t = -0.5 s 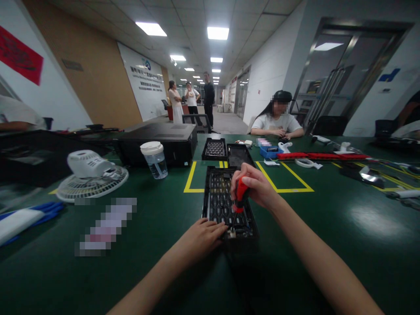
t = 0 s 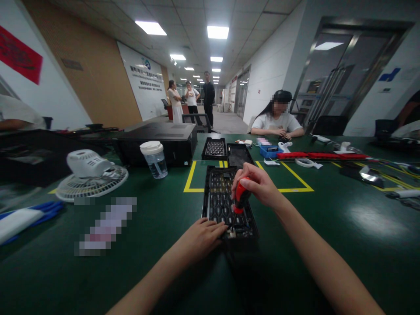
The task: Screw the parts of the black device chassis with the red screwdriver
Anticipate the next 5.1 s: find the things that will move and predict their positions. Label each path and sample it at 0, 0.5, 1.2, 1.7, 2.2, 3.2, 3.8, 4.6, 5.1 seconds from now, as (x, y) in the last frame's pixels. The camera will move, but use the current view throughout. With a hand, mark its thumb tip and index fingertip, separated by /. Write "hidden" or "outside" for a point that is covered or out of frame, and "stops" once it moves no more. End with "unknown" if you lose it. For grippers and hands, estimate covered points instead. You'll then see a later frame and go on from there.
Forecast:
right hand: (241, 181)/(247, 181) (240, 181)/(249, 182) (235, 181)/(248, 184) (232, 179)/(247, 184) (231, 179)/(247, 186) (238, 175)/(234, 182) (235, 179)/(230, 189) (236, 172)/(228, 183) (243, 174)/(242, 185)

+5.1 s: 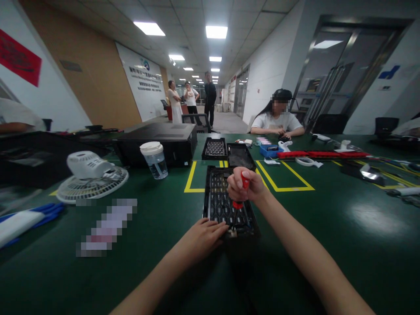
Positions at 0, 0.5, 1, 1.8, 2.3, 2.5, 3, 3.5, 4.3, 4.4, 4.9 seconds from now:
right hand: (244, 173)/(243, 185) (241, 173)/(238, 184) (239, 170)/(234, 183) (245, 173)/(236, 183) (245, 175)/(237, 182) (245, 176)/(236, 182) (245, 177)/(239, 180) (244, 179)/(241, 180) (242, 180)/(243, 182) stops

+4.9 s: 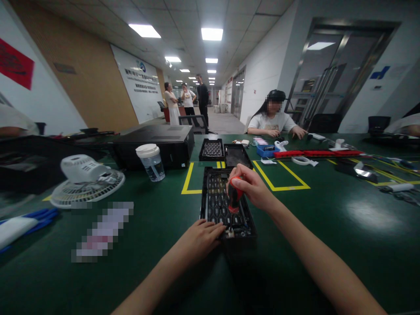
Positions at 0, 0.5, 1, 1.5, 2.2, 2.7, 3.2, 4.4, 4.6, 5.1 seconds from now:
right hand: (232, 179)/(237, 184) (230, 180)/(239, 184) (228, 179)/(240, 184) (229, 178)/(242, 185) (231, 179)/(245, 188) (231, 180)/(241, 184) (225, 183)/(223, 189) (236, 177)/(231, 189) (237, 176)/(231, 188) (240, 176)/(233, 186)

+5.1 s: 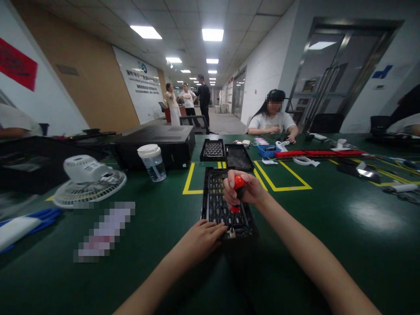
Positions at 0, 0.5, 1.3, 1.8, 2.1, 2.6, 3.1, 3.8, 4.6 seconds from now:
right hand: (243, 176)/(235, 186) (244, 176)/(237, 183) (240, 178)/(235, 182) (238, 179)/(237, 180) (237, 178)/(239, 178) (234, 180)/(237, 181) (230, 181)/(237, 180) (226, 180)/(238, 182) (226, 177)/(237, 182)

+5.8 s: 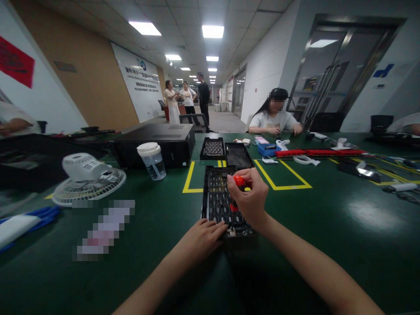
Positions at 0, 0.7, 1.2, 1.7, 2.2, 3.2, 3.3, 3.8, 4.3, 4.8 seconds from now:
right hand: (231, 178)/(238, 183) (237, 177)/(232, 185) (234, 174)/(222, 178) (245, 179)/(233, 183) (242, 174)/(233, 179) (239, 177)/(234, 178) (238, 178)/(234, 179) (236, 179)/(233, 179) (232, 178)/(236, 178) (230, 177)/(237, 177)

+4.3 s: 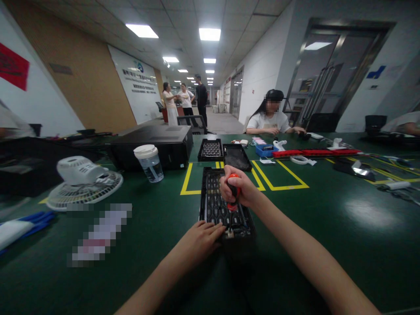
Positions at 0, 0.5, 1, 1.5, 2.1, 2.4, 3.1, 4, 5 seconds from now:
right hand: (228, 179)/(231, 179) (226, 178)/(232, 178) (224, 177)/(232, 180) (228, 174)/(227, 181) (238, 174)/(228, 183) (239, 174)/(231, 183) (241, 175)/(234, 182) (237, 179)/(238, 185) (234, 181)/(241, 184)

